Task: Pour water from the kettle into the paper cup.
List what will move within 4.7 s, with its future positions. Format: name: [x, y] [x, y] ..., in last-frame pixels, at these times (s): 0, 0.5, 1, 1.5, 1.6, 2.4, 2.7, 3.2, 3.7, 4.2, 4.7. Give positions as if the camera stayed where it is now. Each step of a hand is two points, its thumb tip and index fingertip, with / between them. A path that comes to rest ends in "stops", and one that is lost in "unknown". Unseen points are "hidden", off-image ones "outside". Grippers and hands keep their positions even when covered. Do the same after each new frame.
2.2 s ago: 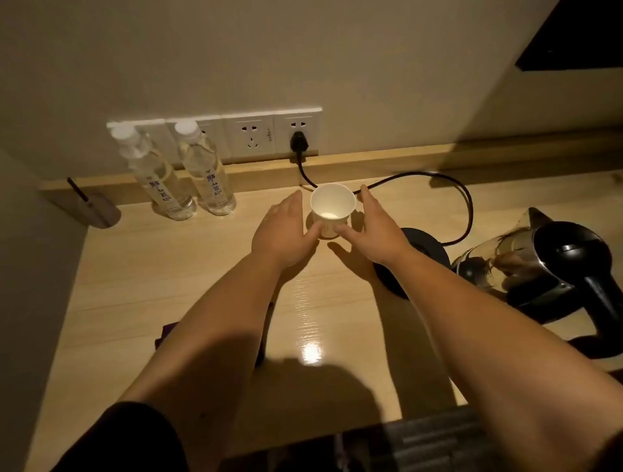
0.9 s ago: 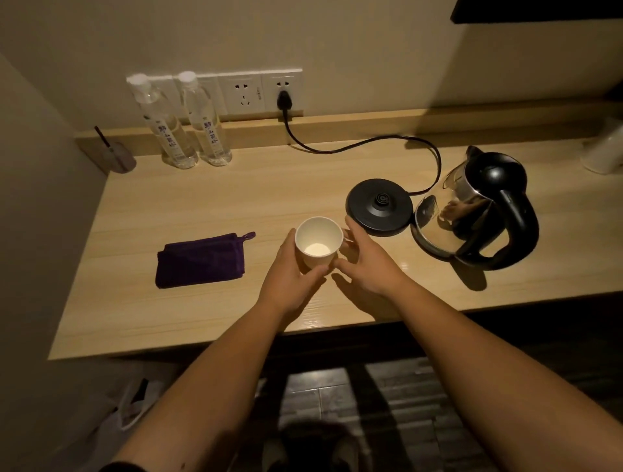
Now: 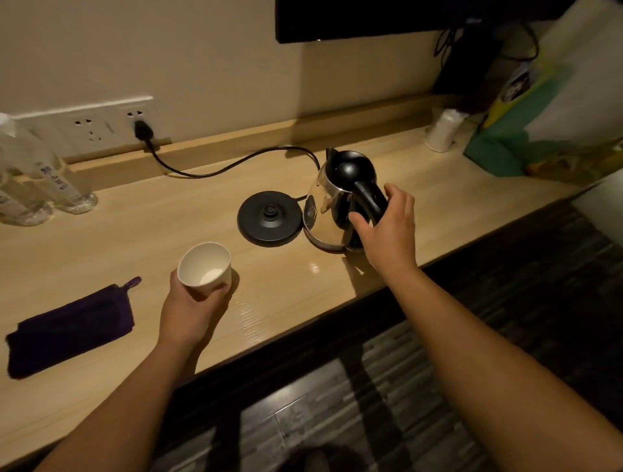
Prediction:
steel electric kettle with black handle: [343, 202] [340, 202] [279, 241] [285, 249] [287, 246] [284, 244] [284, 241] [285, 240] [285, 239] [286, 238] [288, 242]
right hand: [352, 214]/[381, 186] [355, 208]/[378, 195] [288, 234]/[295, 202] [258, 243]/[248, 209] [256, 242]/[248, 205] [221, 238]/[222, 207] [218, 236]/[215, 204] [215, 233]/[212, 201] [214, 232]/[212, 201] [213, 229]/[211, 199] [252, 233]/[242, 201]

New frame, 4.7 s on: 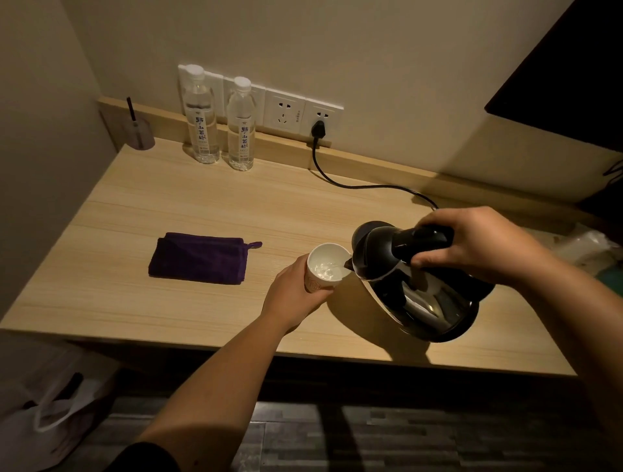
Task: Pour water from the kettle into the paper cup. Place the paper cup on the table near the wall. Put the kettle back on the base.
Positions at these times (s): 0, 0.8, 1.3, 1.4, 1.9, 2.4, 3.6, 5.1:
white paper cup: [328, 268] [328, 268] [325, 267] [324, 267] [330, 269] [318, 228] [306, 173] [306, 173]
steel electric kettle with black handle: [414, 281] [465, 291] [474, 291] [472, 290] [475, 293] [475, 293] [475, 293] [471, 286]
left hand: [333, 289]/[318, 255] [341, 288]/[318, 253] [333, 288]/[314, 255] [333, 288]/[313, 255] [339, 291]/[325, 255] [318, 242]/[315, 213] [308, 216]/[295, 200] [330, 285]/[321, 255]
right hand: [413, 261]/[412, 229] [514, 304]/[534, 289] [517, 308]/[539, 300] [517, 309]/[543, 298] [343, 298]/[363, 263] [307, 245]/[324, 215] [329, 208]/[345, 182] [508, 307]/[526, 297]

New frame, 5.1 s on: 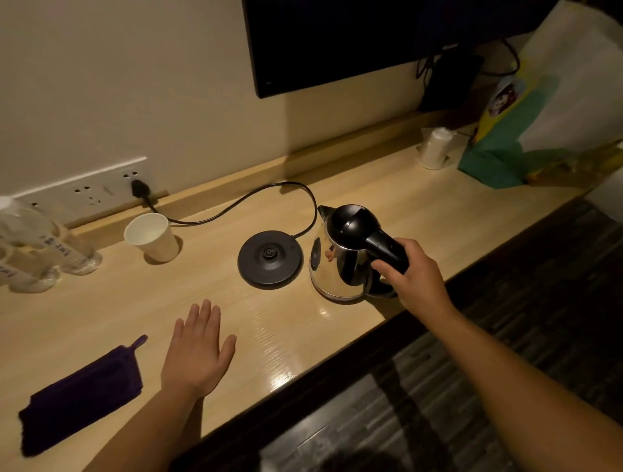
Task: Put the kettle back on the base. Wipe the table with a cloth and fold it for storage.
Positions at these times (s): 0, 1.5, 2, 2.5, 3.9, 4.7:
steel electric kettle with black handle: [348, 254] [271, 232] [273, 235] [273, 235] [277, 245] [277, 245]
left hand: [231, 332]/[213, 305] [231, 333]/[214, 303] [231, 333]/[214, 303] [231, 333]/[213, 303] [87, 430]/[37, 404] outside
right hand: [373, 263]/[385, 242] [284, 232]/[296, 211] [285, 239]/[297, 216] [284, 240]/[297, 216] [133, 404]/[136, 341] outside

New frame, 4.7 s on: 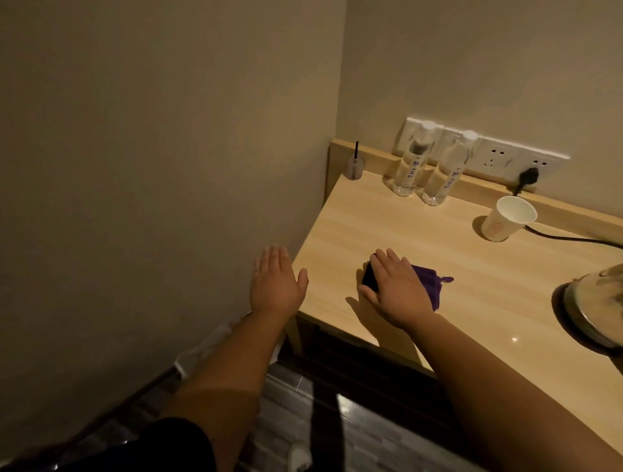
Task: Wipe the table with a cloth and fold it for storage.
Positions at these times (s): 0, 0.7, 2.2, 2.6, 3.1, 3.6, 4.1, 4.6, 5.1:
purple cloth: [405, 284] [398, 305] [363, 330] [410, 269] [382, 214] [422, 358] [472, 239] [444, 261] [469, 387]
left hand: [302, 268]/[278, 246] [298, 255]/[288, 271] [297, 255]/[289, 269] [297, 254]/[288, 268] [296, 257]/[286, 269] [298, 255]/[286, 266] [296, 255]/[285, 267] [297, 256]/[285, 269] [303, 258]/[283, 258]
right hand: [360, 283]/[370, 260] [372, 338]/[381, 294] [355, 350]/[339, 325] [416, 249]/[403, 249] [376, 226]/[371, 206] [411, 379]/[400, 348] [472, 228]/[461, 218] [437, 276]/[431, 253] [469, 401]/[457, 367]

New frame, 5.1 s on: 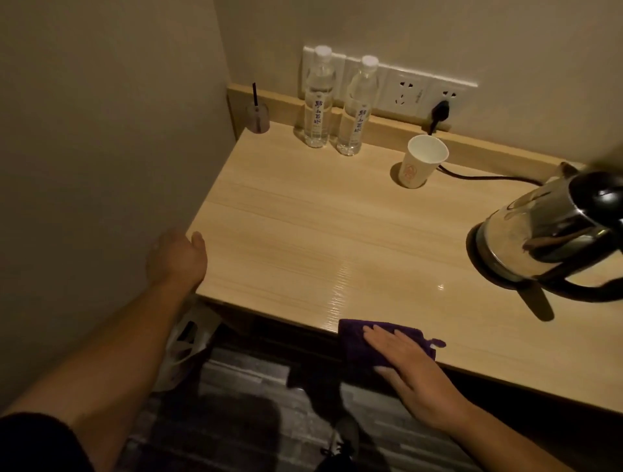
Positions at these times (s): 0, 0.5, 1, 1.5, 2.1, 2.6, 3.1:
purple cloth: [385, 345] [431, 182] [423, 249] [433, 365] [405, 340] [340, 276] [315, 253]
left hand: [194, 231]/[175, 233] [224, 236]/[196, 223] [224, 238]/[196, 224] [227, 242]/[197, 227] [384, 317]/[364, 236] [313, 255]/[316, 247] [276, 271]/[291, 254]
right hand: [375, 363]/[363, 329] [434, 203]/[432, 176] [412, 268]/[404, 242] [418, 393]/[405, 356] [405, 313]/[386, 283] [381, 285]/[371, 273] [335, 284]/[336, 277]

